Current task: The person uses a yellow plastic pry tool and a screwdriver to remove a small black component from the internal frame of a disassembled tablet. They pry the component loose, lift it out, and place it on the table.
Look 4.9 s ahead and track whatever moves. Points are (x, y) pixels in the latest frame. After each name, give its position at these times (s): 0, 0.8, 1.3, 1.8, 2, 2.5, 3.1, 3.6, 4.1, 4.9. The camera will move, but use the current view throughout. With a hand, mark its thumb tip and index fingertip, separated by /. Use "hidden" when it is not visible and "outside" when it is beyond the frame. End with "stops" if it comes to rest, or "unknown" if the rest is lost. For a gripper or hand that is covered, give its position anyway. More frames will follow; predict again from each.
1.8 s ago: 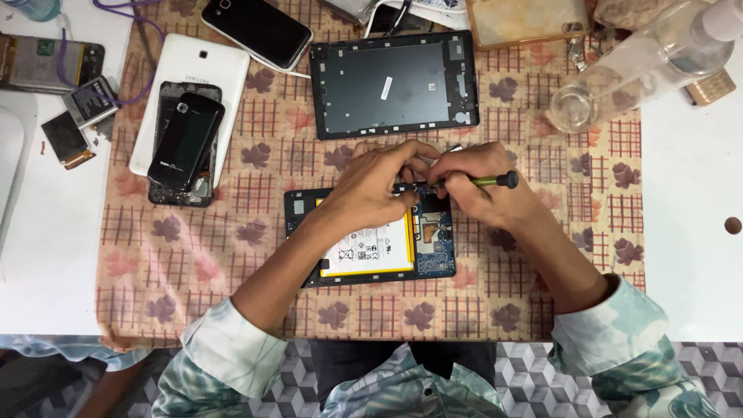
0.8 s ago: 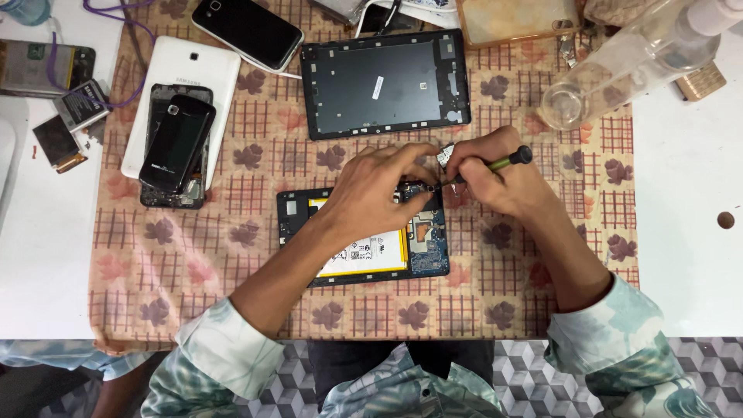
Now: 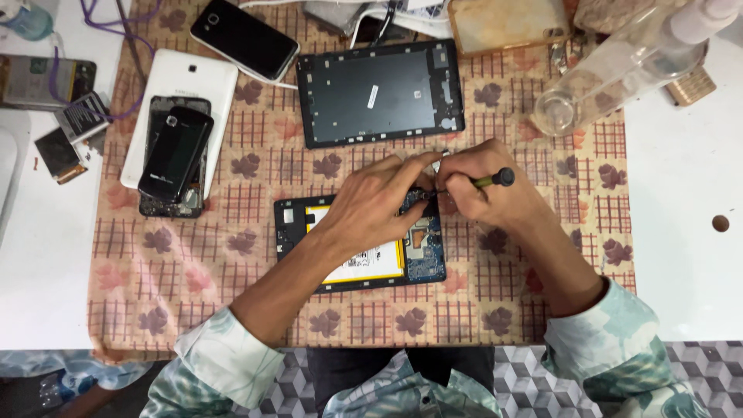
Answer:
green and black screwdriver: (479, 182) (484, 176) (485, 180) (483, 179) (482, 177) (489, 166) (481, 177) (484, 181) (472, 185) (460, 187)
left hand: (419, 205)/(435, 153) (417, 202)/(433, 154) (395, 206)/(425, 140) (397, 201)/(431, 146) (401, 200)/(431, 149) (398, 197)/(427, 145) (408, 208)/(418, 127) (401, 191)/(417, 127) (398, 192)/(420, 135) (393, 195)/(421, 141)
right hand: (458, 179)/(449, 185) (456, 175)/(458, 182) (461, 176)/(457, 182) (459, 173)/(452, 180) (457, 171)/(447, 180) (464, 167)/(449, 176) (456, 174)/(448, 183) (460, 174)/(446, 181) (446, 178)/(434, 184) (436, 173)/(413, 163)

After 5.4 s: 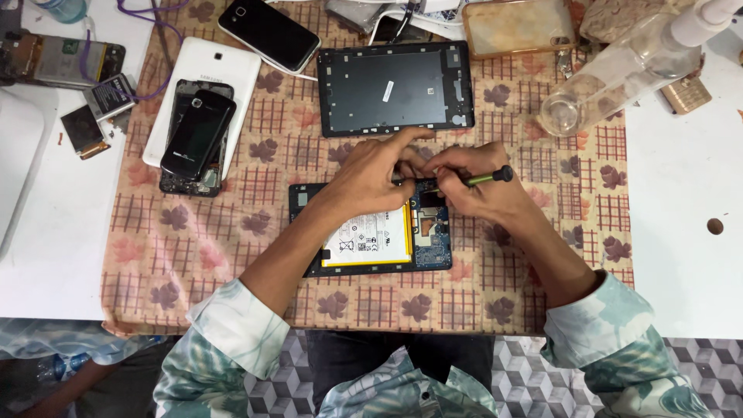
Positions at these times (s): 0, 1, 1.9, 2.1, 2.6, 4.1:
green and black screwdriver: (474, 180) (466, 225) (474, 226) (487, 205) (470, 208) (467, 213)
right hand: (444, 170)/(430, 169) (448, 214)/(437, 197) (454, 210)/(451, 208) (447, 212)/(446, 186) (440, 235)/(438, 195) (437, 237)/(446, 190)

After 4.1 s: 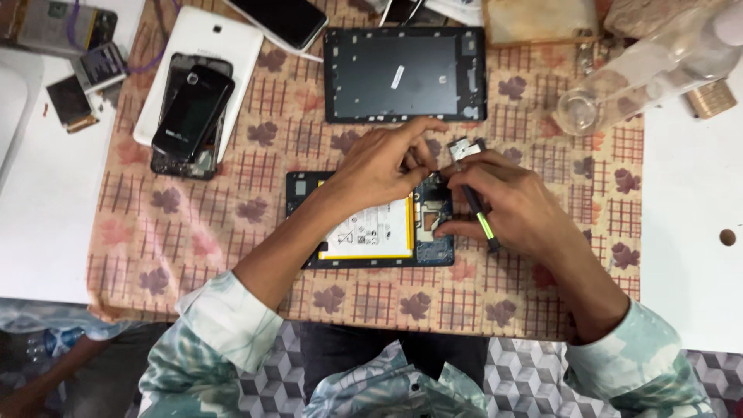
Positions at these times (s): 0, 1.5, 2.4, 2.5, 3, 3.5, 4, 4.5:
green and black screwdriver: (476, 209) (473, 202) (470, 207) (473, 204) (465, 215) (460, 216) (464, 216) (453, 224)
left hand: (421, 173)/(445, 129) (420, 215)/(445, 129) (408, 187)/(442, 131) (409, 187)/(443, 132) (411, 186)/(441, 130) (414, 183)/(442, 128) (409, 183)/(441, 128) (407, 183)/(442, 125)
right hand: (443, 233)/(455, 183) (436, 210)/(441, 179) (436, 206)/(443, 180) (438, 200)/(446, 174) (436, 207)/(441, 189) (436, 213)/(438, 197) (435, 211)/(437, 196) (428, 218)/(429, 199)

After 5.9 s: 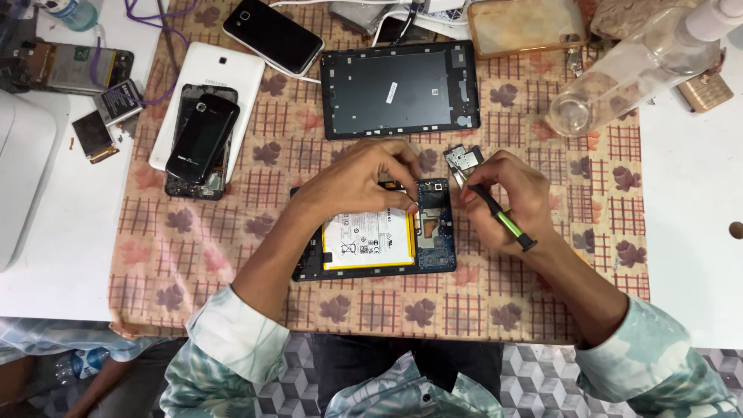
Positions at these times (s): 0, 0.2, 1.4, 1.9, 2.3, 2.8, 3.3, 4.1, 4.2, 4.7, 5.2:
green and black screwdriver: (495, 209) (488, 213) (461, 225) (461, 224) (463, 225) (487, 209) (484, 210) (481, 206) (482, 207) (480, 206) (460, 220)
left hand: (412, 214)/(414, 202) (408, 209)/(420, 197) (403, 193)/(417, 190) (402, 194)/(415, 191) (402, 195)/(415, 192) (406, 194)/(414, 193) (408, 199)/(415, 187) (405, 228)/(412, 218) (402, 228)/(407, 220) (409, 223)/(411, 200) (402, 225)/(416, 194)
right hand: (473, 190)/(477, 186) (472, 197)/(473, 191) (449, 222)/(436, 205) (448, 222)/(436, 203) (451, 223)/(438, 204) (474, 200)/(467, 186) (469, 200)/(462, 185) (459, 195)/(458, 186) (459, 194)/(459, 186) (460, 199)/(457, 186) (440, 235)/(437, 196)

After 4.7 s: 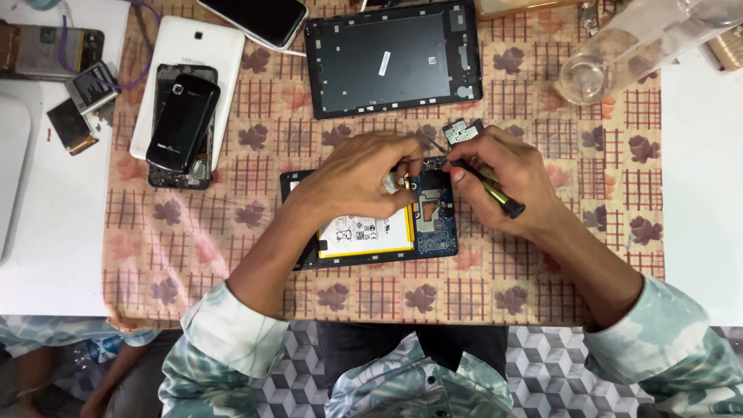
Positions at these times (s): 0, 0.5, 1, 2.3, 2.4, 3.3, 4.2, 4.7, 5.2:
green and black screwdriver: (481, 180) (460, 195) (462, 195) (466, 213) (461, 213) (452, 238) (458, 226) (453, 230) (463, 209)
left hand: (406, 200)/(406, 175) (398, 202)/(412, 168) (413, 204)/(418, 159) (407, 176)/(409, 154) (406, 175)/(408, 154) (403, 178)/(404, 159) (405, 177)/(403, 159) (406, 175)/(404, 157) (401, 173)/(405, 157)
right hand: (459, 173)/(455, 159) (439, 212)/(434, 170) (437, 211)/(435, 172) (440, 219)/(432, 195) (441, 221)/(432, 195) (426, 242)/(426, 214) (437, 232)/(428, 203) (430, 236)/(425, 200) (438, 217)/(428, 192)

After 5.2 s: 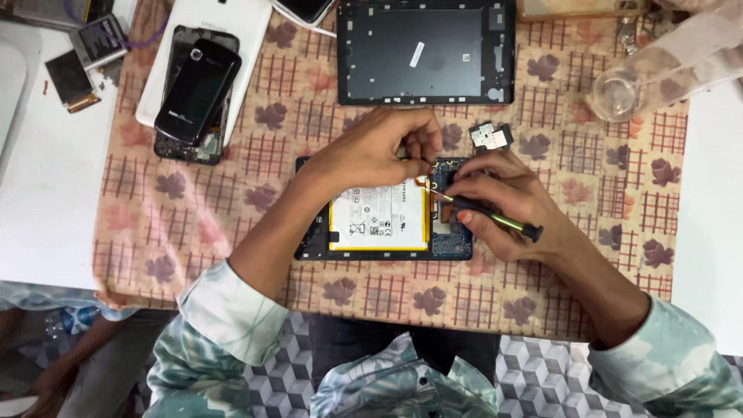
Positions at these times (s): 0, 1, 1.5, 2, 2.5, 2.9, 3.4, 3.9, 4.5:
green and black screwdriver: (486, 212) (477, 200) (471, 200) (482, 197) (466, 202) (511, 183) (522, 179) (527, 148) (498, 148)
left hand: (423, 171)/(429, 154) (424, 172)/(432, 149) (424, 176)/(445, 124) (422, 173)/(443, 117) (422, 175)/(447, 127) (423, 169)/(450, 129) (437, 147)/(449, 123) (434, 171)/(447, 134) (431, 167)/(443, 138)
right hand: (460, 218)/(452, 192) (464, 196)/(455, 181) (453, 195)/(447, 178) (464, 188)/(456, 173) (448, 190)/(443, 172) (481, 161)/(483, 158) (502, 161)/(505, 155) (526, 146)/(514, 121) (503, 176)/(501, 130)

